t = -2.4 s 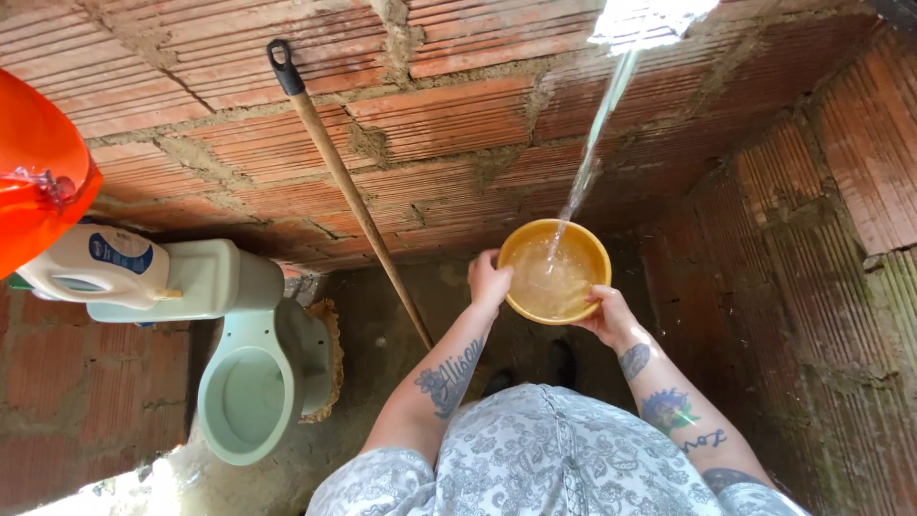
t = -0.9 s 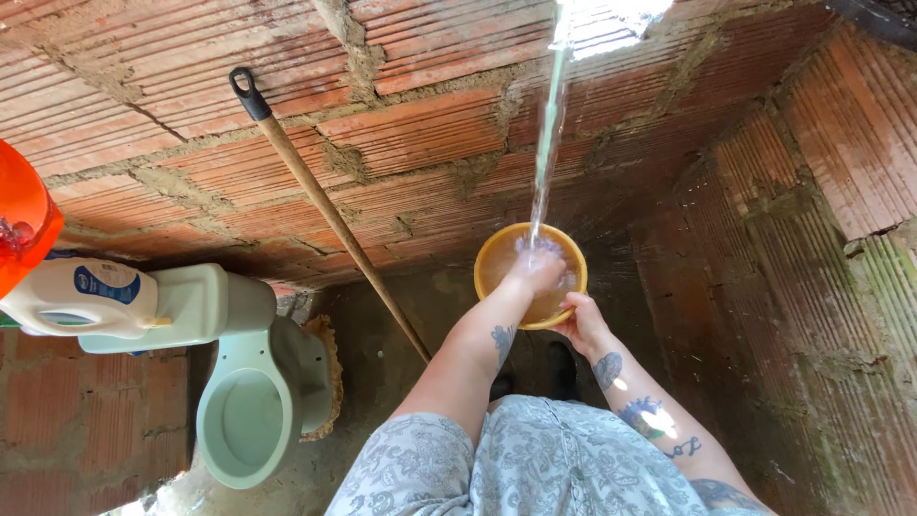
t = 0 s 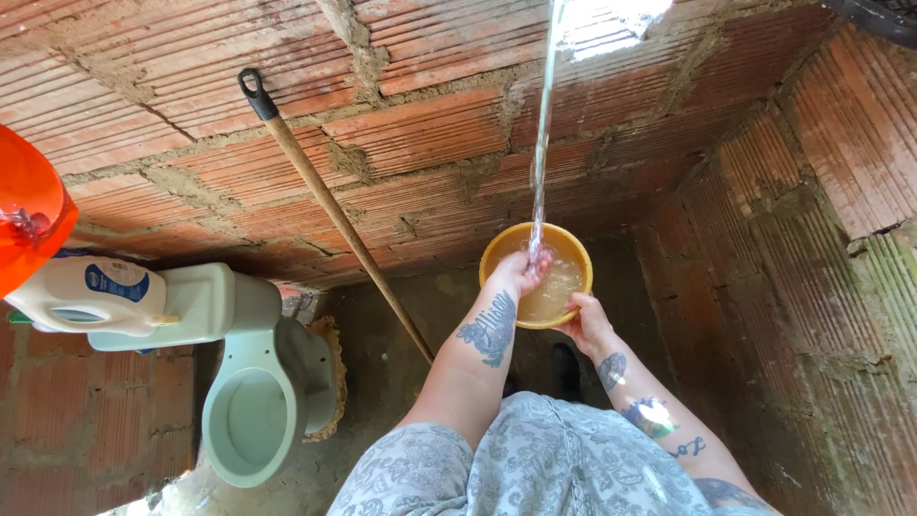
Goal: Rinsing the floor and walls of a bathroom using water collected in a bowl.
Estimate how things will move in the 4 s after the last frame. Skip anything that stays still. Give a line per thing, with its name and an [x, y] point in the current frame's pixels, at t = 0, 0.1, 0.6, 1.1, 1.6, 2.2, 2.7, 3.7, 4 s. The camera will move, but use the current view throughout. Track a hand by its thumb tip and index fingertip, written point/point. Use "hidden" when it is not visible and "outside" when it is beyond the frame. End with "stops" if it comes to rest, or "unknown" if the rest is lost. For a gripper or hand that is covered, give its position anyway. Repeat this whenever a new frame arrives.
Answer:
left hand: [536, 250]/[543, 246] [537, 251]/[545, 248] [533, 249]/[543, 246] [558, 269]/[560, 266] [555, 255]/[549, 256] [535, 251]/[541, 252] [531, 258]/[543, 263] [541, 223]/[548, 229] [574, 255]/[570, 258]

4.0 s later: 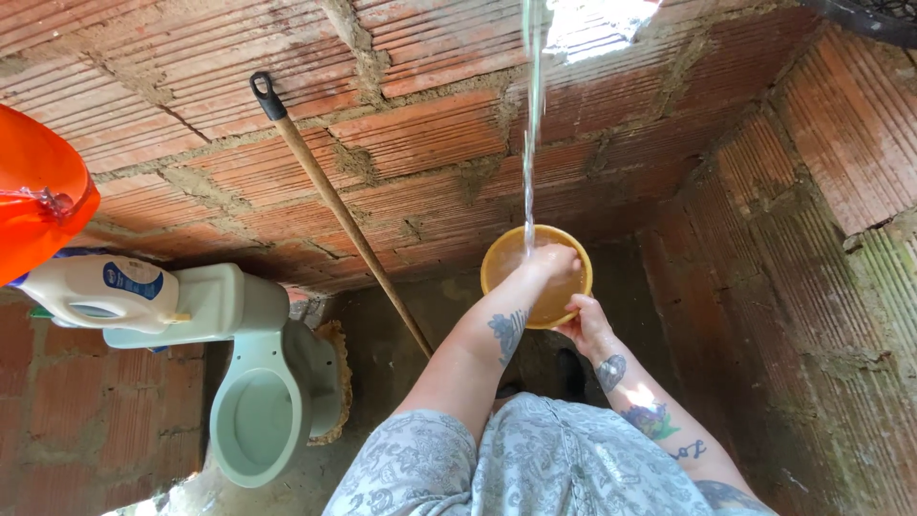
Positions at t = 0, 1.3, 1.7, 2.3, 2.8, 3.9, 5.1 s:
yellow plastic bowl: [537, 277] [548, 271] [549, 271] [548, 274] [547, 277] [576, 344] [809, 358]
left hand: [576, 258]/[572, 262] [543, 251]/[547, 259] [535, 268]/[537, 266] [541, 248]/[547, 242] [534, 257]/[543, 261] [534, 336]/[539, 328] [701, 282]/[736, 295]
right hand: [571, 299]/[565, 302] [575, 299]/[560, 293] [576, 299]/[561, 292] [575, 302]/[562, 295] [577, 305]/[564, 298] [597, 384]/[589, 366] outside/[888, 359]

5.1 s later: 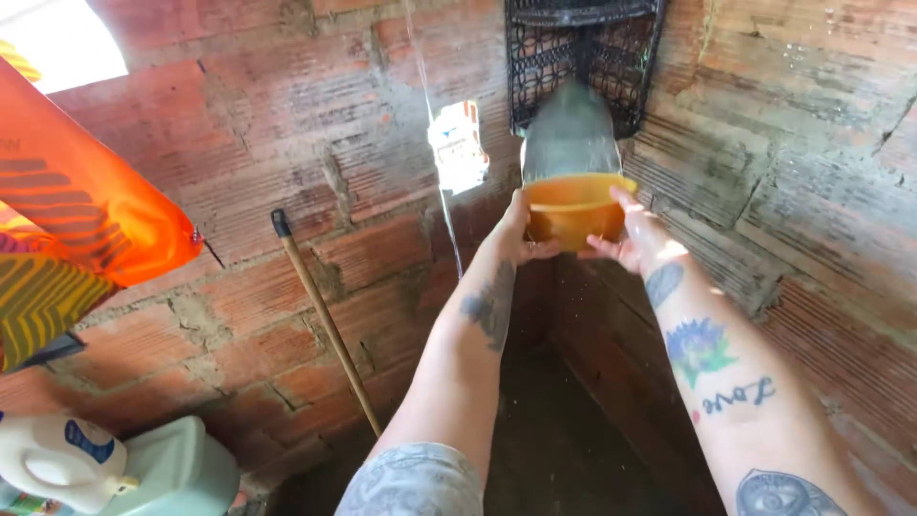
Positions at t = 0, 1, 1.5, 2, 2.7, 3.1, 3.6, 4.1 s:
yellow plastic bowl: [577, 211] [545, 467] [594, 223] [560, 377] [523, 426] [486, 384] [468, 334] [468, 327]
left hand: [521, 189]/[547, 208] [505, 441]/[524, 466] [538, 204]/[569, 218] [518, 348]/[539, 373] [488, 440]/[501, 450] [456, 397]/[469, 402] [449, 352]/[453, 355] [453, 348]/[449, 346]
right hand: [613, 193]/[604, 204] [581, 475]/[572, 487] [641, 220]/[630, 226] [600, 363]/[594, 385] [562, 426]/[554, 437] [517, 367]/[515, 370] [496, 324]/[495, 324] [498, 319]/[494, 319]

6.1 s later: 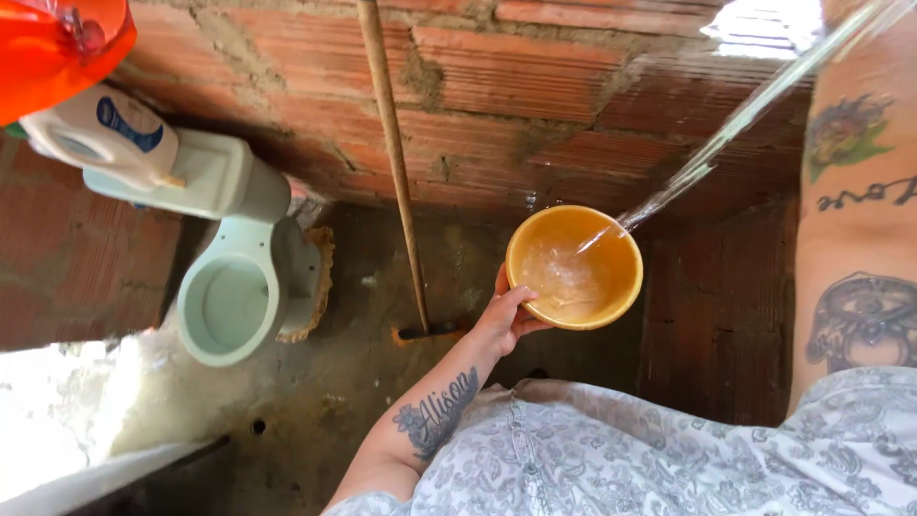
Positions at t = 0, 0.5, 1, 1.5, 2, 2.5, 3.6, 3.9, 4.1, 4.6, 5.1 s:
yellow plastic bowl: [575, 267] [581, 260] [583, 266] [576, 289] [585, 303] [580, 299] [572, 302] [580, 308] [581, 311] [578, 306] [573, 305]
left hand: [532, 295]/[516, 259] [540, 290]/[519, 252] [540, 295]/[520, 255] [536, 314]/[524, 274] [544, 330]/[529, 287] [541, 325]/[527, 285] [533, 328]/[524, 281] [534, 328]/[530, 285] [532, 327]/[533, 285] [526, 315]/[530, 276] [523, 311]/[529, 272]

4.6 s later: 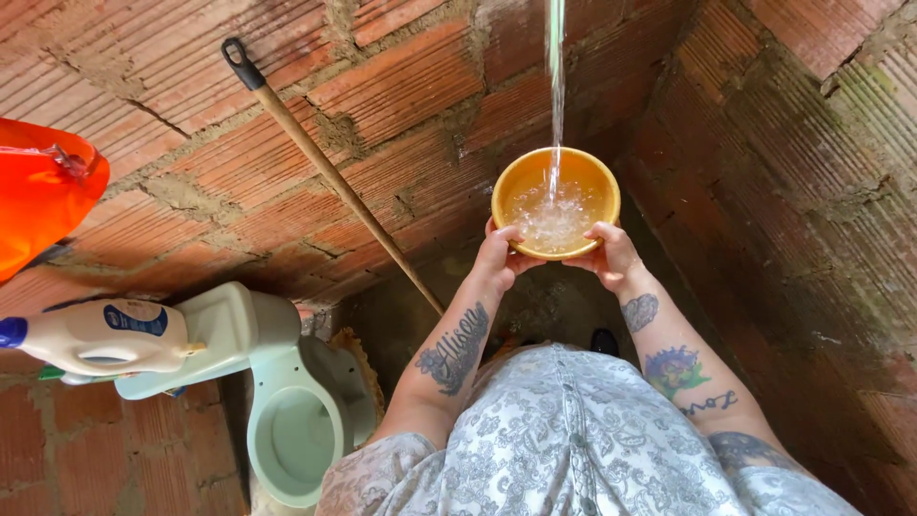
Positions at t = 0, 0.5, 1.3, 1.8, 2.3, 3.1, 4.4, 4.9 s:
yellow plastic bowl: [556, 204] [550, 203] [552, 206] [553, 210] [591, 272] [627, 456] [606, 389] [577, 316]
left hand: [521, 236]/[507, 211] [516, 233]/[503, 207] [517, 238]/[504, 211] [516, 238]/[506, 213] [549, 298]/[543, 267] [586, 435]/[599, 425] [564, 387]/[569, 375] [539, 321]/[542, 311]
right hand: [589, 228]/[575, 218] [584, 227]/[570, 218] [586, 231]/[570, 222] [585, 238]/[570, 228] [622, 307]/[605, 289] [669, 468]/[653, 448] [669, 407]/[650, 393] [626, 333]/[606, 324]

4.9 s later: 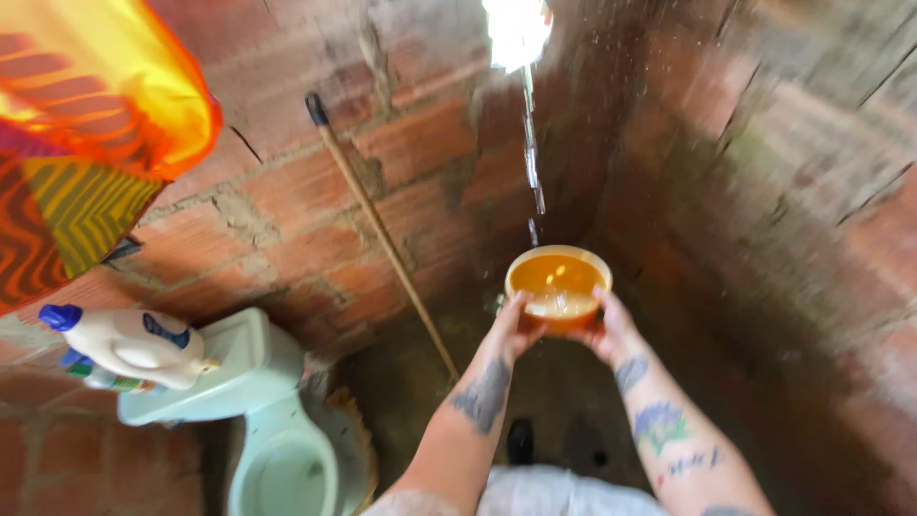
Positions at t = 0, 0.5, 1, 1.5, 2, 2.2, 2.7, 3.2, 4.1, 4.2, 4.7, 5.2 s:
yellow plastic bowl: [559, 288] [541, 254] [545, 243] [537, 254] [540, 249] [543, 245] [543, 230] [542, 227] stops
left hand: [529, 294]/[531, 294] [512, 265]/[509, 253] [519, 260]/[511, 244] [512, 269]/[503, 257] [518, 266]/[506, 251] [521, 262]/[507, 246] [523, 254]/[506, 239] [523, 252]/[506, 235] stops
right hand: [597, 289]/[583, 295] [574, 258]/[564, 264] [581, 247]/[567, 253] [572, 251]/[559, 258] [579, 245]/[564, 254] [584, 239]/[567, 248] [577, 231]/[577, 226] [579, 227]/[575, 222] stops

